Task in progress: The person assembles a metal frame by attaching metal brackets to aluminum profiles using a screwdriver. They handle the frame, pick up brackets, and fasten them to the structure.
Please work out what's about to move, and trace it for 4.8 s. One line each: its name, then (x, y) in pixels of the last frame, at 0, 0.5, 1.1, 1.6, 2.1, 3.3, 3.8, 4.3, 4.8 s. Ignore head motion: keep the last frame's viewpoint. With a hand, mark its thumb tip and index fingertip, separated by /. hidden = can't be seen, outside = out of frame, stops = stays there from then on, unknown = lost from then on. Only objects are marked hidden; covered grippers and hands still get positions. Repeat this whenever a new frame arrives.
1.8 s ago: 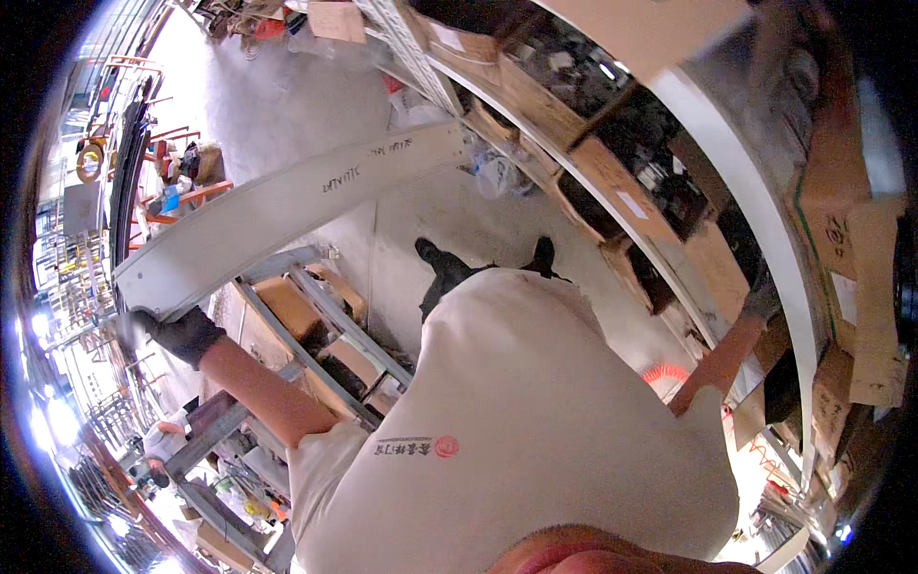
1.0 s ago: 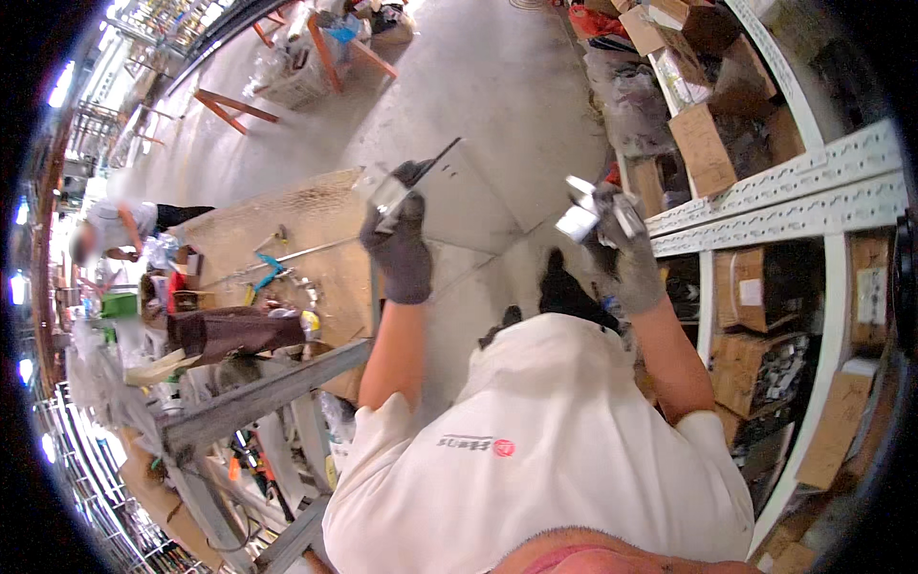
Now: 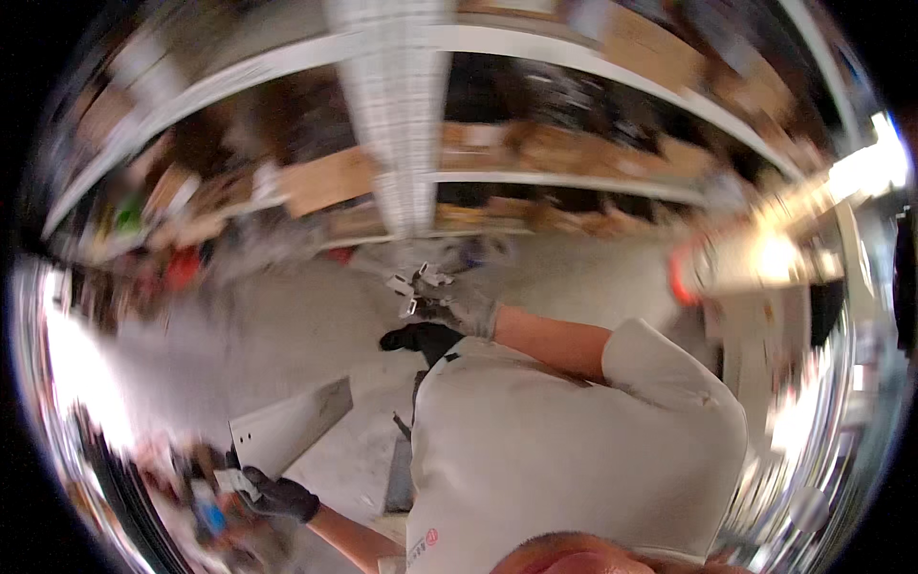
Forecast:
white aluminum profile with handwriting: (294, 426) (424, 340) (432, 336) (274, 465) (219, 510) (109, 513) hidden hidden hidden
handful of metal brackets: (419, 287) (669, 187) (553, 262) (342, 316) (168, 474) (69, 419) hidden hidden hidden
silver metal corner bracket: (234, 481) (326, 378) (300, 486) hidden hidden hidden hidden hidden hidden
left hand: (247, 458)/(235, 448) (356, 371)/(327, 347) (323, 471)/(287, 442) outside outside outside unknown
right hand: (423, 282)/(415, 281) (681, 190)/(670, 180) (545, 264)/(540, 260) (339, 301)/(317, 297) (173, 491)/(170, 485) (68, 423)/(72, 423) unknown

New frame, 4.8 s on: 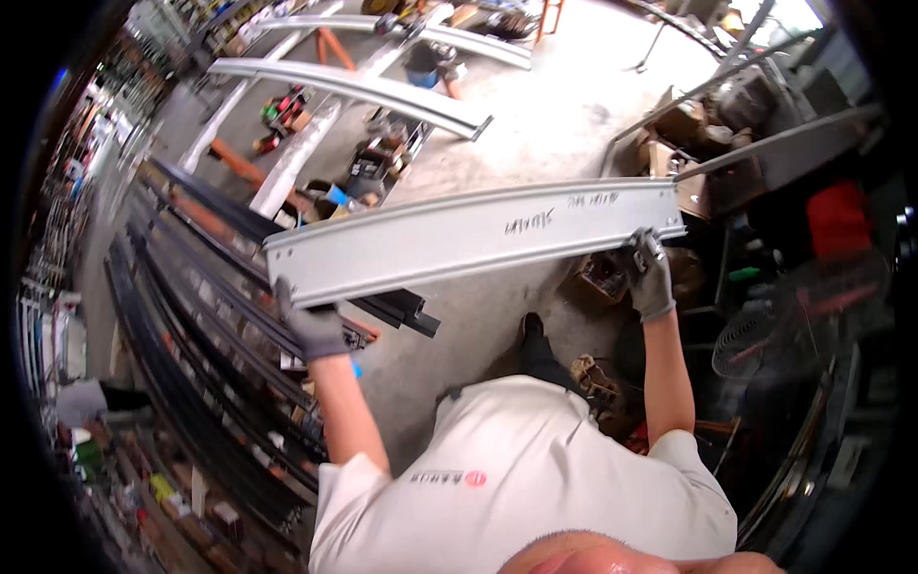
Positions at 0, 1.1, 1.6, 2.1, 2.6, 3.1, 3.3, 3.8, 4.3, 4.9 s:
white aluminum profile with handwriting: (480, 232) (485, 91) (482, 94) (483, 88) (487, 75) stops
handful of metal brackets: (647, 247) (544, 67) (536, 70) (528, 64) (486, 84) (545, 128) (547, 134) (557, 254) (598, 387) (652, 408)
left hand: (281, 285)/(291, 266) (410, 156)/(406, 157) (416, 170)/(414, 166) (433, 184)/(437, 176) (483, 72)/(471, 74) (536, 134)/(534, 128) (539, 144)/(538, 136) (558, 257)/(551, 254) (602, 384)/(602, 400) (654, 408)/(650, 409)
right hand: (638, 246)/(640, 241) (539, 61)/(536, 65) (533, 63)/(531, 70) (524, 70)/(527, 71) (494, 95)/(477, 97) (552, 122)/(549, 134) (544, 127)/(552, 141) (576, 246)/(571, 260) (597, 373)/(601, 384) (626, 404)/(631, 395)

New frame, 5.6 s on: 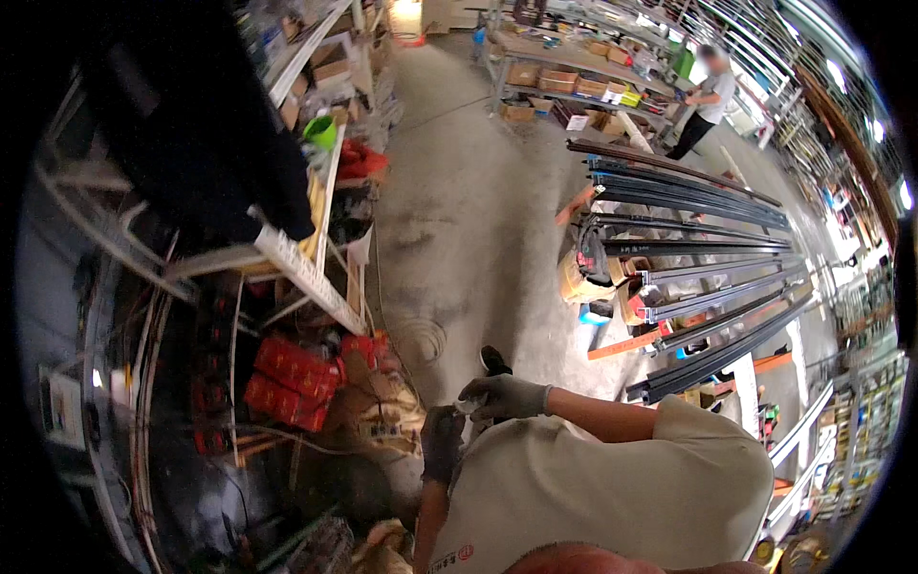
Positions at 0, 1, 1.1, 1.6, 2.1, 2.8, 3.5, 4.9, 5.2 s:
handful of metal brackets: (468, 406) (514, 148) (513, 128) (527, 65) (510, 36) (515, 46) (512, 98) (584, 524) outside
left hand: (460, 421)/(454, 415) (509, 153)/(507, 153) (505, 133)/(505, 137) (524, 69)/(524, 65) (505, 37)/(507, 43) (515, 44)/(511, 50) (519, 99)/(512, 105) (598, 531)/(581, 526) outside
right hand: (474, 417)/(468, 400) (519, 145)/(522, 147) (517, 122)/(521, 126) (532, 62)/(531, 67) (516, 31)/(513, 32) (518, 42)/(519, 46) (506, 90)/(513, 100) (570, 522)/(573, 526) outside

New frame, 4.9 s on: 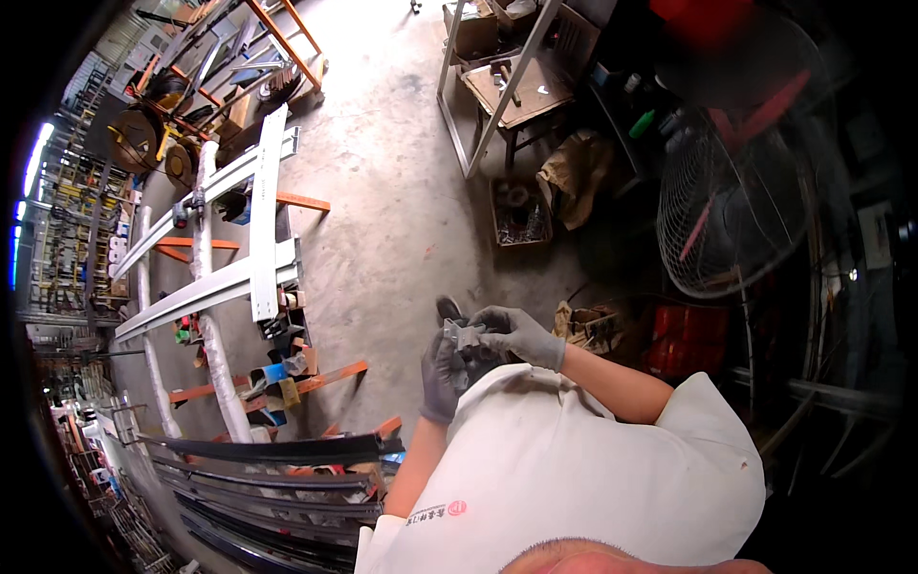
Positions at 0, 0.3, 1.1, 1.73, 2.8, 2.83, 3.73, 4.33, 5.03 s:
white aluminum profile with handwriting: (264, 212) (264, 212) (264, 212) (267, 179) (240, 130) (240, 130) (240, 130) (240, 130) (238, 138)
handful of metal brackets: (462, 337) (426, 231) (310, 120) hidden hidden hidden (253, 81) hidden hidden
small metal bracket with holes: hidden hidden (338, 73) (288, 80) (227, 63) (228, 63) (238, 82) (262, 137) (250, 133)
left hand: (448, 334)/(464, 333) (437, 232)/(439, 230) (311, 113)/(320, 114) (291, 107)/(279, 122) (235, 62)/(221, 74) (235, 64)/(221, 74) (239, 88)/(239, 97) (301, 128)/(307, 133) (284, 117)/(288, 122)
right hand: (481, 342)/(469, 328) (443, 233)/(440, 224) (341, 73)/(340, 76) (292, 75)/(292, 81) (224, 55)/(227, 64) (224, 55)/(228, 63) (241, 76)/(244, 80) (266, 128)/(267, 139) (251, 124)/(254, 137)

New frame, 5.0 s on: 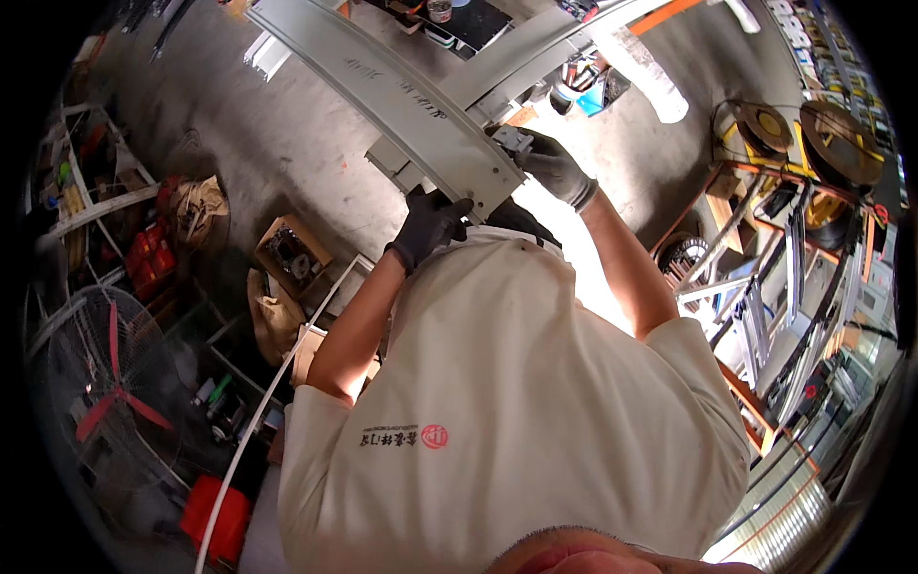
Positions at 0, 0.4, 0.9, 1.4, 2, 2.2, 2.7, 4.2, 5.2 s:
white aluminum profile with handwriting: (394, 98) (435, 81) (376, 3) outside (363, 4) (365, 9) (404, 94) (392, 96) (392, 96)
handful of metal brackets: hidden (493, 199) (393, 96) (391, 94) (390, 100) (399, 107) (474, 223) hidden (362, 330)
small metal bracket with holes: (512, 141) (513, 86) outside outside outside outside (498, 134) (552, 147) (389, 282)
left hand: (467, 204)/(466, 201) (451, 168)/(461, 163) (342, 42)/(376, 59) (342, 34)/(384, 49) (345, 42)/(378, 55) (354, 54)/(382, 62) (452, 183)/(467, 197) (450, 206)/(462, 219) (364, 310)/(352, 273)
right hand: (521, 158)/(501, 140) (535, 124)/(511, 100) outside outside outside outside (512, 143)/(488, 138) (551, 173)/(540, 160) (388, 292)/(375, 277)

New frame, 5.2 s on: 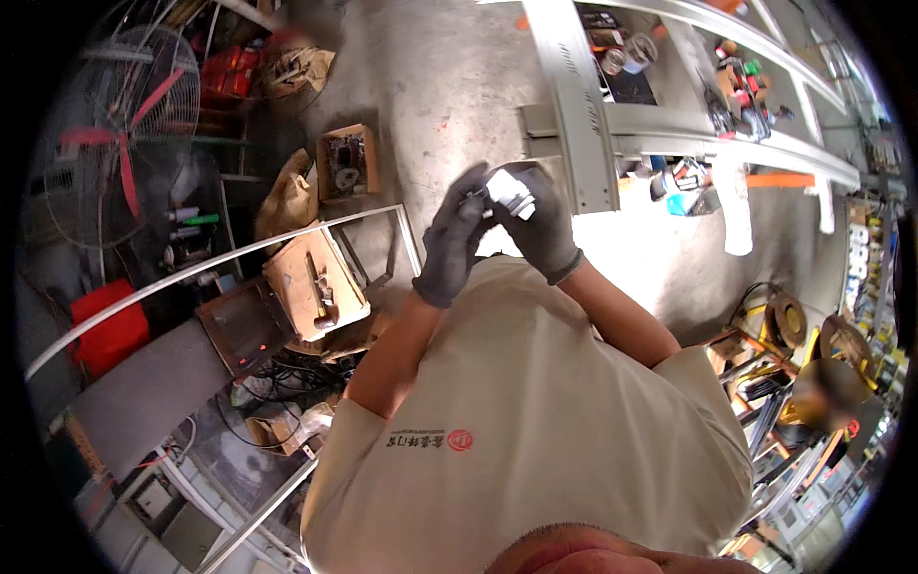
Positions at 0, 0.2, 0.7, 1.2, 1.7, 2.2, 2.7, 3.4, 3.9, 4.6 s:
handful of metal brackets: (480, 201) (383, 217) (315, 269) (338, 301) (330, 292) stops
small metal bracket with holes: (511, 194) (423, 198) hidden hidden hidden hidden hidden hidden hidden hidden
left hand: (473, 199)/(477, 167) (398, 205)/(412, 187) (345, 249)/(338, 248) (342, 294)/(352, 303) (376, 295)/(376, 299) (442, 327)/(449, 330) (427, 340)/(431, 336) (366, 414)/(365, 428) (364, 417)/(362, 429) (423, 412)/(427, 410)
right hand: (500, 203)/(506, 179) (422, 220)/(418, 197) (350, 264)/(339, 247) (420, 231)/(417, 218) (412, 235)/(412, 224) (409, 218)/(409, 209) (429, 265)/(426, 255) (557, 329)/(559, 325) (512, 393)/(515, 385) (485, 383)/(486, 377)

